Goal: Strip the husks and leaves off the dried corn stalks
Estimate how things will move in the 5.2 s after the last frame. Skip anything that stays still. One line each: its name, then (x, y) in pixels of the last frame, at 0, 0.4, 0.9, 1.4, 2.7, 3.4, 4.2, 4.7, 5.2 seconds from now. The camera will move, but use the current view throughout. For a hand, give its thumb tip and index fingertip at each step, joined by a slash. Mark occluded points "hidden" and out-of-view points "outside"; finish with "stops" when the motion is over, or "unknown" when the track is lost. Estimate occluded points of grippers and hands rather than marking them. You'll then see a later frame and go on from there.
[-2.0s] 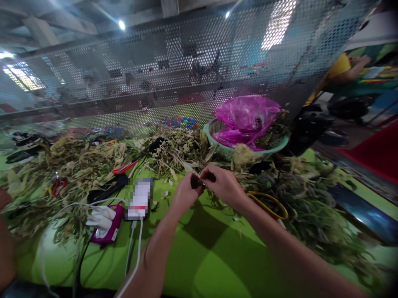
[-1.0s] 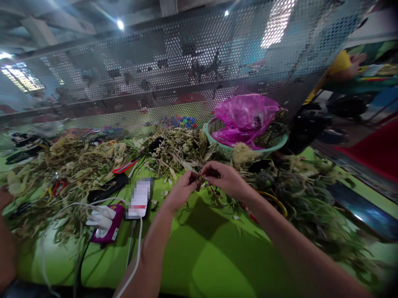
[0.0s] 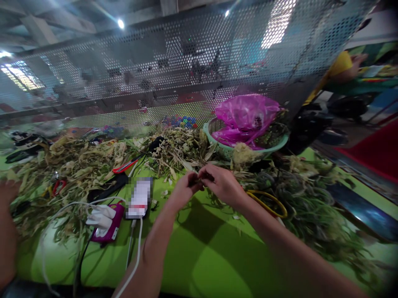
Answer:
left hand: (207, 183)/(201, 181) (203, 179)/(199, 177) (204, 180)/(200, 178) (197, 174)/(196, 174) (204, 178)/(203, 178) (204, 183)/(203, 183) (194, 173)/(187, 170) (198, 173)/(195, 173) (195, 172)/(193, 174)
right hand: (204, 180)/(200, 177) (205, 170)/(205, 171) (200, 174)/(204, 172) (201, 176)/(201, 178) (205, 170)/(208, 173) (200, 176)/(200, 176) (195, 181)/(197, 179) (199, 179)/(200, 182) (200, 181)/(201, 186)

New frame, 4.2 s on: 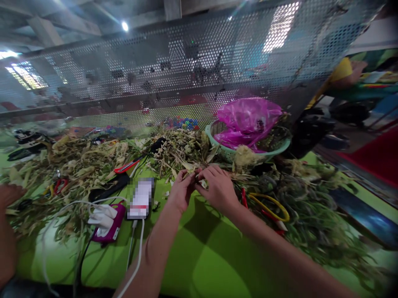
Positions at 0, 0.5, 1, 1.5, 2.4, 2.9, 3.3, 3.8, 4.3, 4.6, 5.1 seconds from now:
dried corn stalk with pale husk: (195, 175) (196, 175) (194, 175) (197, 175) (198, 174) (195, 173) (201, 172) (202, 172) (204, 173) stops
left hand: (196, 174)/(189, 171) (200, 175)/(197, 174) (197, 173)/(195, 176) (198, 174)/(199, 176) (199, 175)/(199, 175) (199, 175)/(196, 177) (203, 177)/(202, 177) (203, 177)/(203, 176) (206, 179)/(206, 178) (205, 178)/(203, 180) (204, 181)/(205, 180)
right hand: (197, 183)/(199, 180) (201, 180)/(201, 183) (202, 183)/(203, 188) (202, 175)/(202, 179) (206, 175)/(203, 172) (201, 181)/(197, 179) (205, 174)/(205, 175) (205, 172)/(206, 173) (205, 171)/(207, 173) stops

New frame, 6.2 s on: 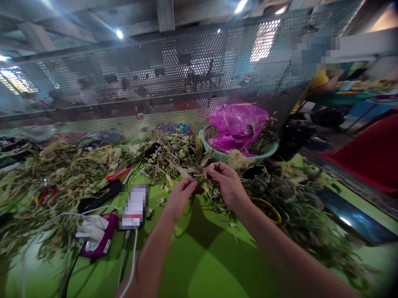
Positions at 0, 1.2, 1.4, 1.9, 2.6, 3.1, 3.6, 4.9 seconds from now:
dried corn stalk with pale husk: (201, 175) (188, 181) (182, 178) (183, 179) (184, 180) (183, 181) (184, 179) (186, 183)
left hand: (199, 183)/(199, 185) (183, 176)/(178, 177) (174, 172)/(169, 174) (177, 173)/(173, 175) (180, 173)/(177, 177) (182, 175)/(179, 177) (181, 174)/(178, 176) (185, 176)/(181, 178)
right hand: (208, 168)/(210, 170) (195, 180)/(192, 177) (190, 190)/(190, 186) (194, 184)/(194, 186) (188, 189)/(191, 194) (190, 191)/(190, 192) (190, 187)/(191, 193) (190, 191)/(190, 188)

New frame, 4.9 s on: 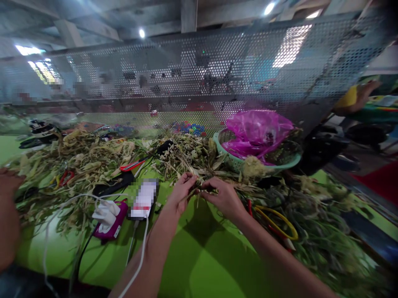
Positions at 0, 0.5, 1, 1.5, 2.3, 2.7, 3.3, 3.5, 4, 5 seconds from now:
dried corn stalk with pale husk: (198, 184) (198, 179) (196, 177) (198, 180) (199, 182) (207, 181) (210, 181) (210, 181) (210, 179) (209, 183)
left hand: (199, 176)/(193, 178) (198, 177)/(196, 178) (196, 175)/(193, 177) (199, 176)/(194, 178) (200, 178)/(195, 179) (210, 186)/(207, 187) (210, 189)/(210, 186) (210, 188)/(211, 188) (207, 184)/(210, 186) (210, 186)/(210, 187)
right hand: (202, 192)/(202, 189) (204, 188)/(203, 191) (204, 188)/(200, 188) (205, 189)/(203, 188) (202, 189)/(205, 190) (210, 181)/(210, 178) (213, 180)/(215, 184) (212, 180)/(215, 185) (213, 178)/(212, 178) (211, 184)/(213, 182)

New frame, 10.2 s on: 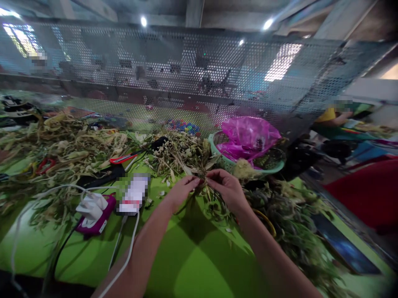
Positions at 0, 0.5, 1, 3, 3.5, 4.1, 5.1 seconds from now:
dried corn stalk with pale husk: (203, 177) (201, 182) (203, 183) (194, 181) (197, 184) (194, 179) (195, 186)
left hand: (201, 181)/(202, 183) (202, 186)/(201, 185) (203, 186)/(202, 185) (192, 179)/(190, 182) (192, 179)/(190, 183) (186, 174)/(185, 179) (198, 198)/(200, 200)
right hand: (206, 180)/(207, 176) (204, 182)/(204, 177) (205, 184)/(207, 184) (269, 206)/(261, 189) (210, 193)/(211, 194) (216, 187)/(212, 182) (197, 181)/(193, 180)

